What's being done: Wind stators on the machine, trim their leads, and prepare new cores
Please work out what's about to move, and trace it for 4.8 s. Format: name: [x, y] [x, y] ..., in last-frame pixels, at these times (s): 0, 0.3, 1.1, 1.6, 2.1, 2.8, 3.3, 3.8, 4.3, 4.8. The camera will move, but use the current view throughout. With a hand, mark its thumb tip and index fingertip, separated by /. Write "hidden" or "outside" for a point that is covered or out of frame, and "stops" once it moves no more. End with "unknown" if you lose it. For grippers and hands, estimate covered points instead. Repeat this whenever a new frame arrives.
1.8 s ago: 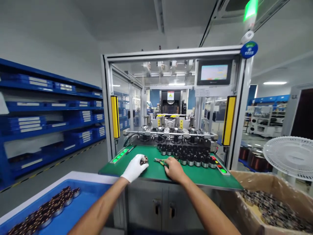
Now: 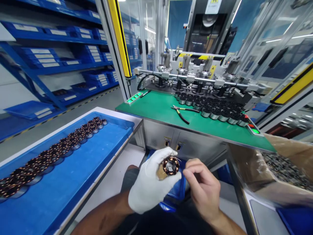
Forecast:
copper-wound stator: [171, 166] [173, 172] [173, 176] [168, 171] [169, 174] [166, 179] [167, 183] [167, 183] [166, 181] [167, 170]
left hand: [176, 171]/[170, 150] [175, 174]/[175, 157] [175, 181]/[176, 158] [175, 175]/[175, 160] [174, 179]/[175, 162] [169, 180]/[175, 173] [175, 188]/[178, 180] [182, 193]/[181, 180] [179, 188]/[174, 163] [172, 184]/[176, 167]
right hand: [185, 171]/[186, 178] [181, 170]/[184, 172] [184, 164]/[186, 171] [184, 172]/[184, 179] [184, 176]/[182, 183] [186, 171]/[182, 169] [183, 196]/[181, 180] [178, 195]/[173, 194] [183, 183]/[178, 187] [184, 172]/[181, 176]

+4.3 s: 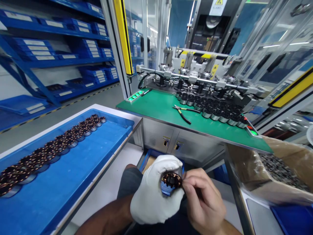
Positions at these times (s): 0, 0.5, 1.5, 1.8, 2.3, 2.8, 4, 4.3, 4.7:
copper-wound stator: [171, 181] [172, 170] [176, 165] [178, 177] [181, 177] [171, 164] [164, 168] [159, 164] [156, 155]
yellow and black wire cutters: [182, 112] [182, 112] [182, 112] [182, 112] [182, 112] [182, 112] [180, 111] [181, 112] [191, 129]
left hand: [183, 187]/[179, 162] [177, 183]/[179, 166] [175, 188]/[171, 162] [166, 159]/[177, 170] [160, 158]/[165, 149] [177, 179]/[170, 151] [164, 175]/[166, 163] [161, 173]/[157, 158] [162, 162]/[159, 146]
right hand: [188, 182]/[184, 186] [189, 172]/[186, 176] [193, 168]/[190, 173] [193, 172]/[191, 178] [190, 168]/[189, 174] [187, 161]/[186, 166] [177, 116]/[180, 109] [177, 118]/[181, 112] [194, 137]/[191, 126]

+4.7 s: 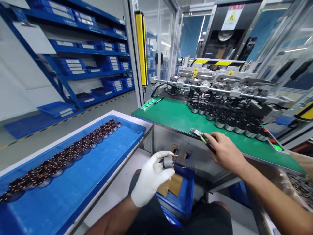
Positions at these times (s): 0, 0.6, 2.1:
copper-wound stator: [168, 163] [175, 171] [176, 179]
yellow and black wire cutters: [203, 138] [193, 203] [194, 200]
left hand: [174, 170]/[171, 154] [177, 176]/[176, 163] [181, 193]/[179, 169]
right hand: [206, 147]/[203, 135] [194, 220]/[189, 190] [198, 227]/[192, 190]

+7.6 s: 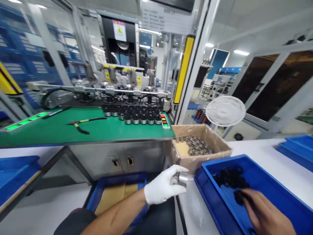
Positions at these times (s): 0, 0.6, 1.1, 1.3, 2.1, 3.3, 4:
steel stator core: [181, 179] [202, 210] [198, 207] [194, 203] [201, 194] [198, 210] [202, 212]
black plastic end cap: [239, 196] [212, 219] [206, 215] [204, 211] [206, 198] [192, 209] [195, 208]
left hand: [189, 193]/[188, 172] outside/[207, 189] [218, 233]/[206, 190] [212, 227]/[203, 189] [204, 199]/[206, 182] outside/[210, 203] outside/[211, 202]
right hand: [241, 199]/[236, 191] [225, 233]/[216, 214] [217, 234]/[215, 213] [217, 227]/[213, 214] [216, 188]/[219, 177] [223, 219]/[219, 215] [218, 234]/[214, 212]

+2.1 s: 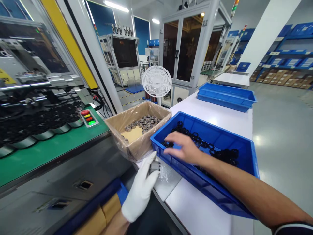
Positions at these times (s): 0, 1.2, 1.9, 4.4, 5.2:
steel stator core: [155, 166] [149, 186] [150, 187] outside hidden
black plastic end cap: [160, 166] [144, 190] [144, 188] hidden hidden
left hand: [157, 169]/[157, 154] [167, 216]/[159, 170] [168, 207]/[159, 170] outside unknown
right hand: [164, 153]/[165, 142] [165, 178]/[160, 178] [164, 193]/[156, 179] [182, 145]/[180, 134] [187, 147]/[181, 149]

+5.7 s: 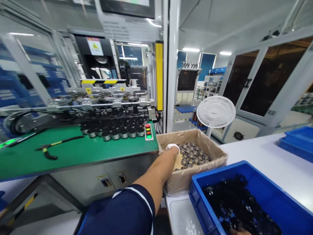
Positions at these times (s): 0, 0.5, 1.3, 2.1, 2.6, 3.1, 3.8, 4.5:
steel stator core: hidden [166, 190] outside outside [191, 227] [183, 226] outside outside

